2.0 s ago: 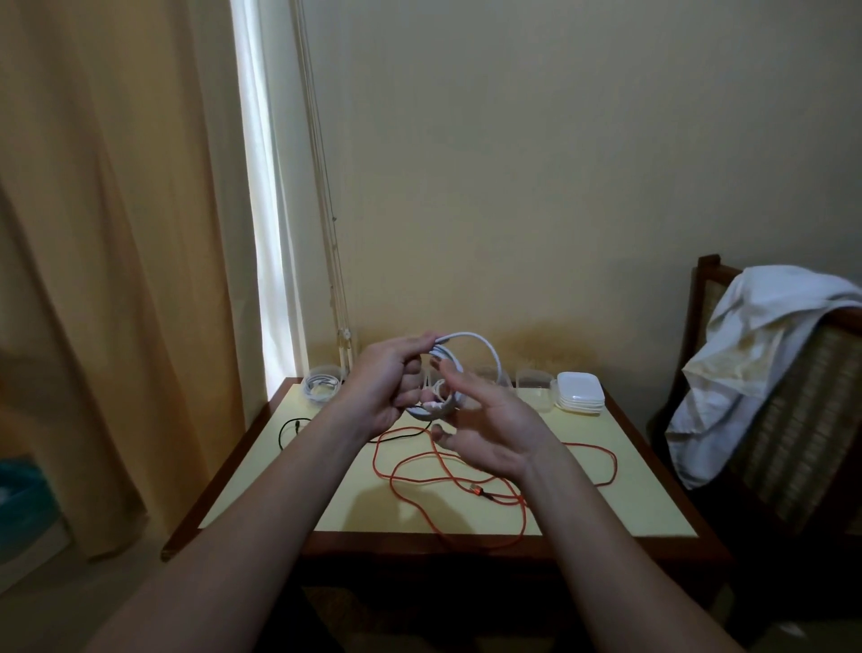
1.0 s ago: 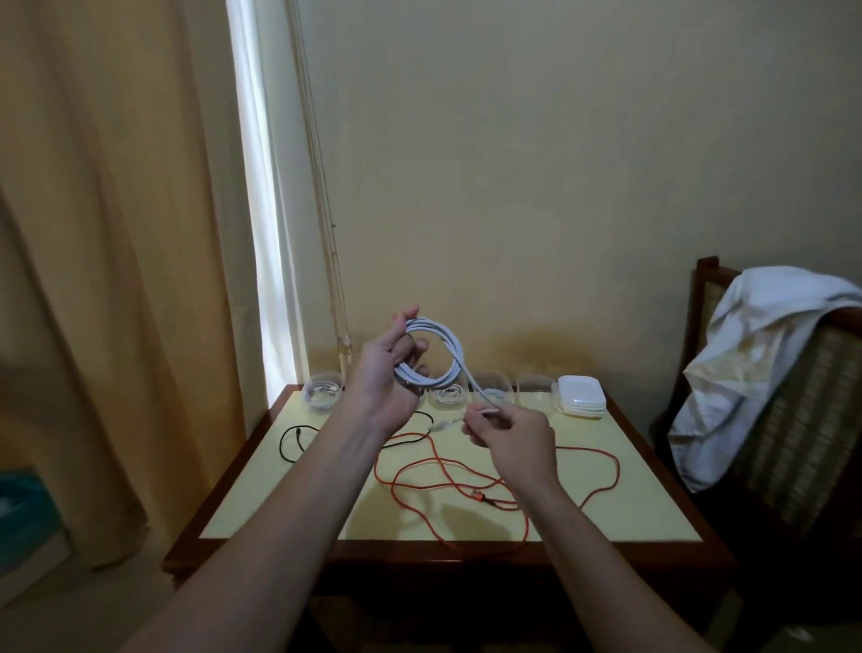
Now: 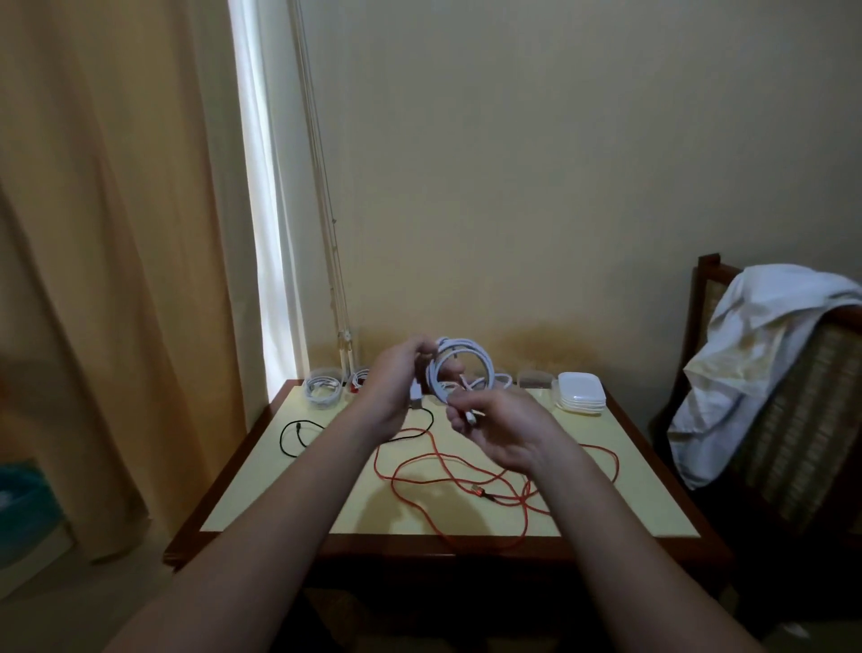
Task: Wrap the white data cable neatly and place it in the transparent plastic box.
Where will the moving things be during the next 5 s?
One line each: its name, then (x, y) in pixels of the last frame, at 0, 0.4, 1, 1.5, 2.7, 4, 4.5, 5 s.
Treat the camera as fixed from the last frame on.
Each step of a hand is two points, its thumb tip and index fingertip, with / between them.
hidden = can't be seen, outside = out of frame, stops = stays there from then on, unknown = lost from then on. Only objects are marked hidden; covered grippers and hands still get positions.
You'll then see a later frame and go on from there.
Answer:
white data cable: (462, 370) (451, 385) (430, 345) (445, 333) (444, 395) (454, 366) (472, 363) (453, 403)
left hand: (435, 348)/(454, 353) (449, 358)/(454, 369) (396, 328)/(416, 319) (400, 310)/(422, 302) (426, 379)/(424, 376) (431, 327)/(435, 341) (447, 339)/(453, 347) (428, 367)/(439, 392)
right hand: (447, 408)/(444, 389) (454, 409)/(451, 407) (457, 412)/(455, 423) (453, 357)/(448, 349) (450, 385)/(427, 385) (476, 398)/(472, 402) (471, 368)/(461, 367) (456, 402)/(454, 397)

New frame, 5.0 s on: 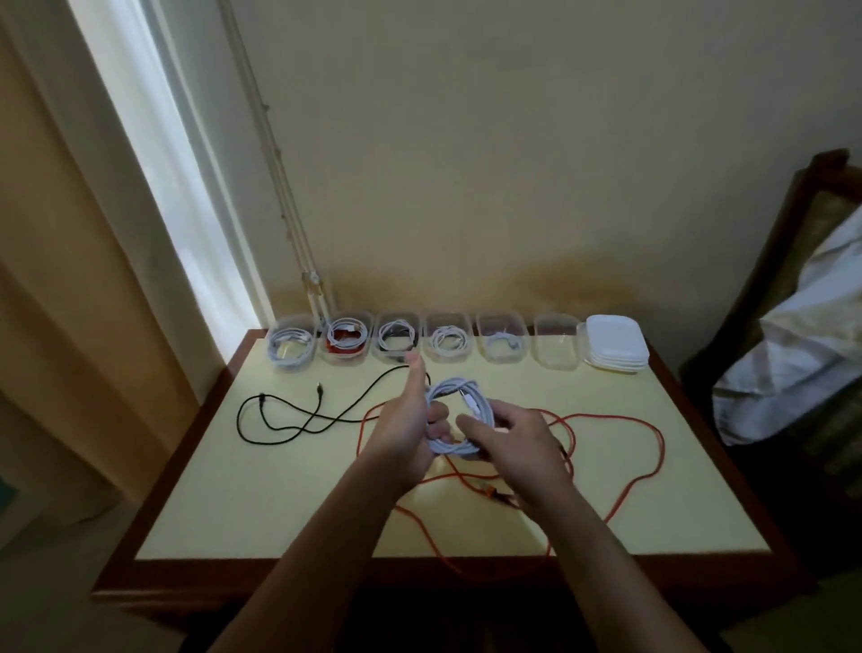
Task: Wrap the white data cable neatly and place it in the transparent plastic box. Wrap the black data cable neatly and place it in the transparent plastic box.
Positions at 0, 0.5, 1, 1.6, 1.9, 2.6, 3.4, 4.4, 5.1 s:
white data cable: (458, 416) (468, 404) (511, 330) (495, 337) (502, 338) stops
black data cable: (317, 415) (317, 415) (317, 415) (317, 415) (317, 415) (317, 415) (317, 415) (338, 417) (381, 364)
red data cable: (485, 487) (485, 487) (485, 487) (485, 487) (485, 487) (496, 469) (470, 468) (473, 462) (489, 500)
left hand: (419, 358)/(436, 396) (436, 360)/(465, 382) (449, 409)/(431, 384) (448, 411)/(429, 388) (445, 409)/(429, 390) (511, 472)/(507, 465) (366, 442)/(364, 432) (318, 380)/(333, 371) (404, 374)/(429, 420)
right hand: (462, 415)/(459, 403) (495, 404)/(487, 394) (525, 325)/(527, 322) (497, 332)/(504, 338) (491, 369)/(488, 373) (509, 481)/(502, 471) (495, 482)/(486, 448) (416, 422)/(407, 399) (391, 430)/(386, 438)

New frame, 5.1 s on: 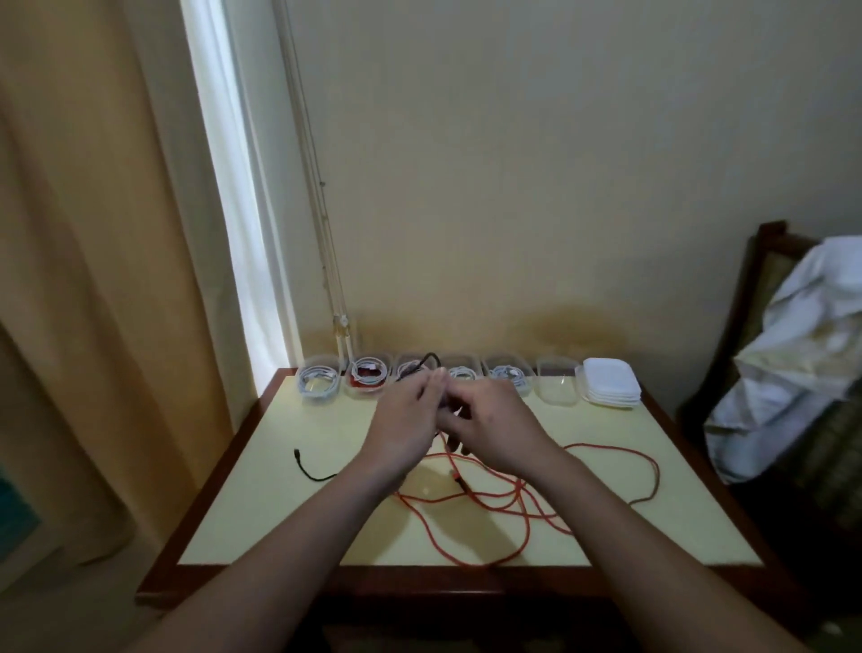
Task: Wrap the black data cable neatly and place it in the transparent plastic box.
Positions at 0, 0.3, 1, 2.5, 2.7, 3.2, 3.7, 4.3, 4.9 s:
black data cable: (420, 366) (414, 463) (412, 376) (401, 282) (366, 285) (456, 416) (502, 420) (401, 343) (416, 389)
left hand: (441, 369)/(459, 405) (464, 341)/(476, 395) (320, 234)/(348, 231) (326, 254)/(277, 281) (309, 252)/(288, 263) (497, 368)/(513, 417) (515, 350)/(512, 405) (361, 297)/(325, 335) (433, 338)/(451, 358)
right hand: (430, 412)/(426, 419) (471, 334)/(464, 299) (496, 413)/(504, 431) (603, 351)/(607, 366) (575, 407)/(584, 418) (525, 355)/(536, 390) (546, 336)/(561, 367) (567, 375)/(575, 402) (495, 425)/(509, 444)

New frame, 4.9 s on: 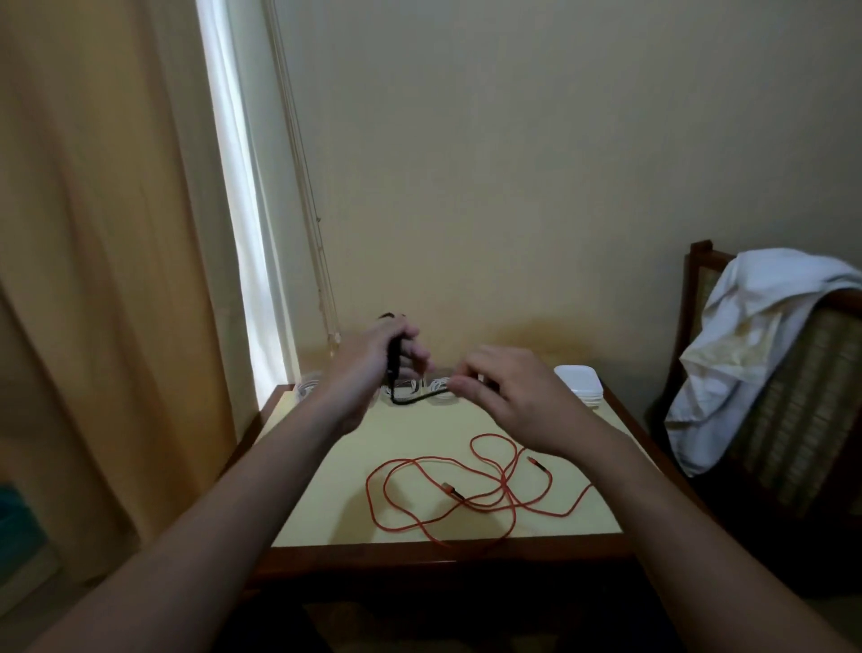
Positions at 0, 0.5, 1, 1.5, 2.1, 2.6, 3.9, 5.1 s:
black data cable: (395, 364) (460, 398) (436, 386) (380, 347) (440, 410) (435, 397) (451, 388) (443, 375)
left hand: (405, 322)/(418, 336) (443, 352)/(436, 370) (425, 332)/(451, 337) (349, 322)/(371, 302) (450, 372)/(469, 394) (423, 350)/(451, 350) (434, 345)/(463, 340) (423, 337)/(431, 331)
right hand: (449, 379)/(461, 394) (457, 340)/(459, 372) (470, 335)/(477, 367) (503, 393)/(504, 397) (448, 379)/(459, 388) (487, 382)/(477, 374) (491, 378)/(478, 360) (488, 391)/(486, 390)

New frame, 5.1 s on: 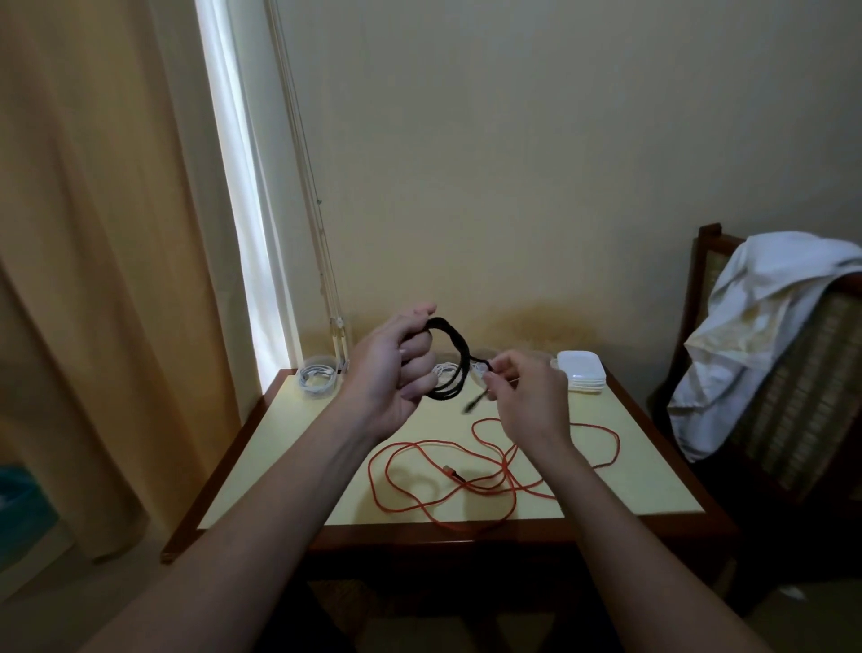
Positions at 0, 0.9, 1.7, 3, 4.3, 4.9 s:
black data cable: (444, 358) (448, 368) (452, 357) (481, 388) (550, 368) (528, 375)
left hand: (424, 319)/(432, 313) (423, 333)/(445, 327) (432, 323)/(453, 307) (464, 364)/(470, 361) (489, 415)/(464, 401) (490, 413)/(463, 395)
right hand: (490, 375)/(488, 373) (446, 383)/(436, 376) (467, 390)/(466, 397) (487, 391)/(471, 375) (562, 365)/(562, 357) (535, 369)/(525, 367)

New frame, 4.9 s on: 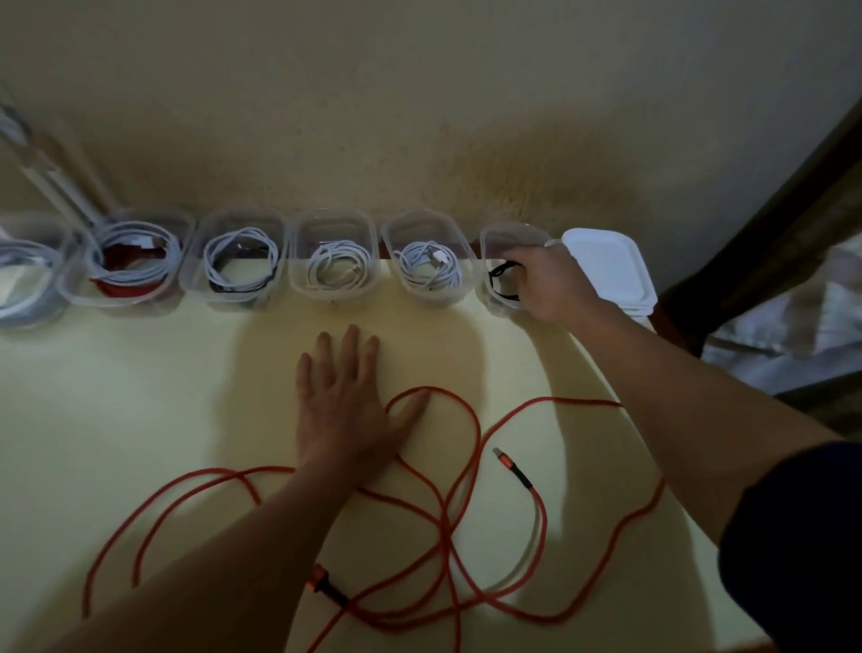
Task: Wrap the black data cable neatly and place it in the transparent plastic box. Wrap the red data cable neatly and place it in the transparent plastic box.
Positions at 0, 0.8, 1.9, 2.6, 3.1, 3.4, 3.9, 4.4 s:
black data cable: (504, 280) (524, 288) (524, 288) hidden hidden hidden hidden hidden
red data cable: (438, 518) (424, 520) outside outside hidden hidden hidden hidden
left hand: (423, 387)/(370, 330) (354, 406)/(363, 361) unknown
right hand: (523, 272)/(500, 263) (516, 492)/(534, 511) unknown

